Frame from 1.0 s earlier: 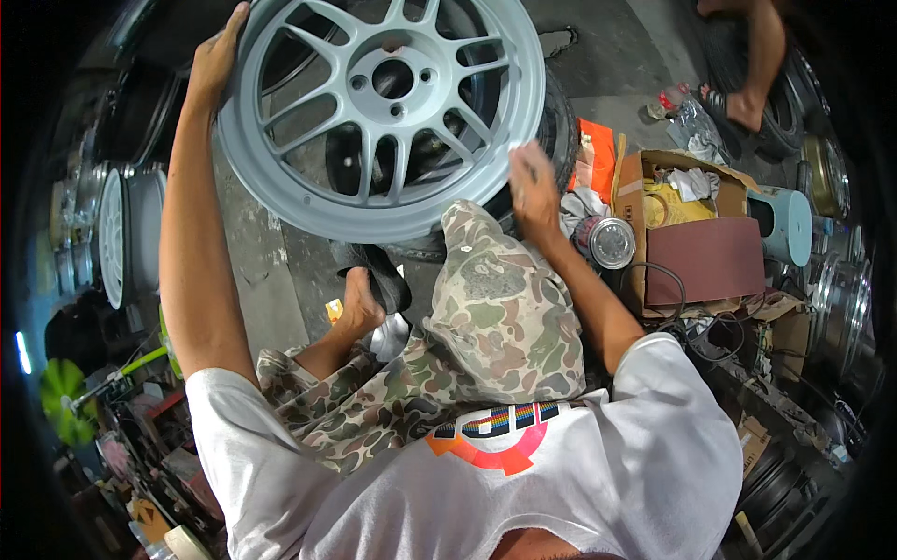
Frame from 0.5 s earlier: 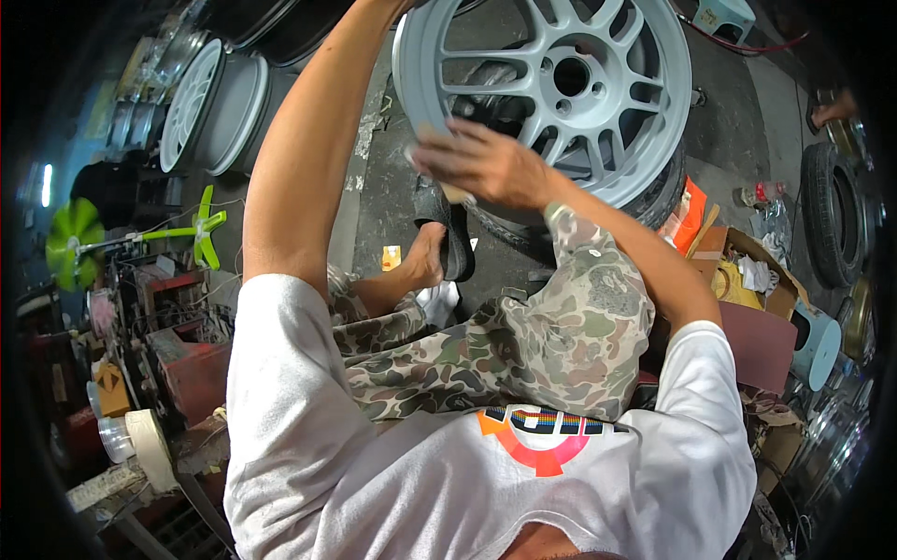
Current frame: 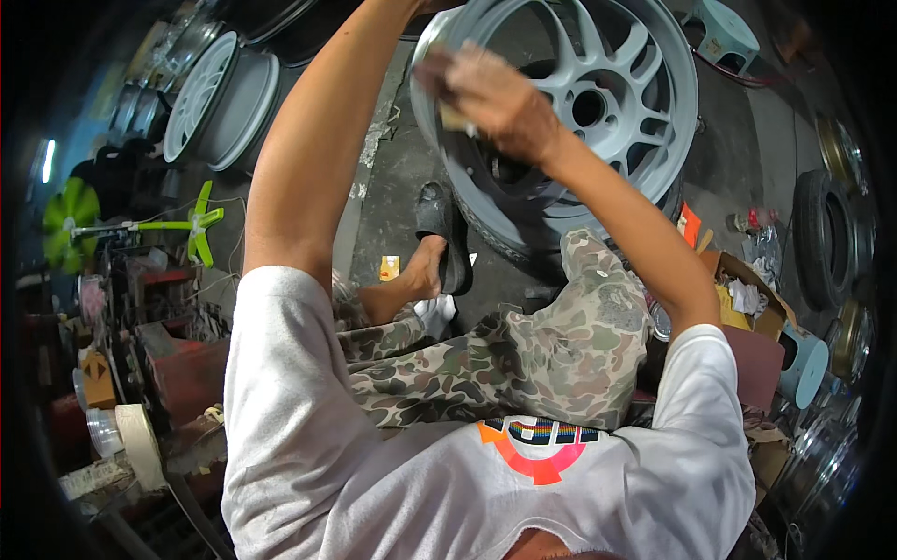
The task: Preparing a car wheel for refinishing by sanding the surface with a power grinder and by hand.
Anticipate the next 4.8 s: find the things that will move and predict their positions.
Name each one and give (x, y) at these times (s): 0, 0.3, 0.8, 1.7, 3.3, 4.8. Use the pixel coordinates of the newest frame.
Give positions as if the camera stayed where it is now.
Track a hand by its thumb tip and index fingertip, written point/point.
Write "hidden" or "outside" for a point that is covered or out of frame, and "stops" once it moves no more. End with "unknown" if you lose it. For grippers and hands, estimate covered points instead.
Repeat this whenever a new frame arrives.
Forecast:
grey alloy wheel: (568, 112) (566, 107) (565, 113) (596, 155) (594, 131) (594, 131)
small sanding pad: (442, 91) (455, 204) hidden hidden hidden hidden
white rag: (656, 279) (656, 279) (656, 279) hidden (492, 147) (567, 45)
round metal can: (659, 321) (659, 321) (659, 321) hidden (495, 53) hidden
left hand: outside outside outside (539, 8)/(528, 26) (513, 112)/(516, 81) outside
right hand: (461, 111)/(428, 90) (469, 201)/(436, 195) (697, 57)/(695, 70) (663, 266)/(668, 271) (638, 278)/(647, 272) (624, 277)/(627, 273)

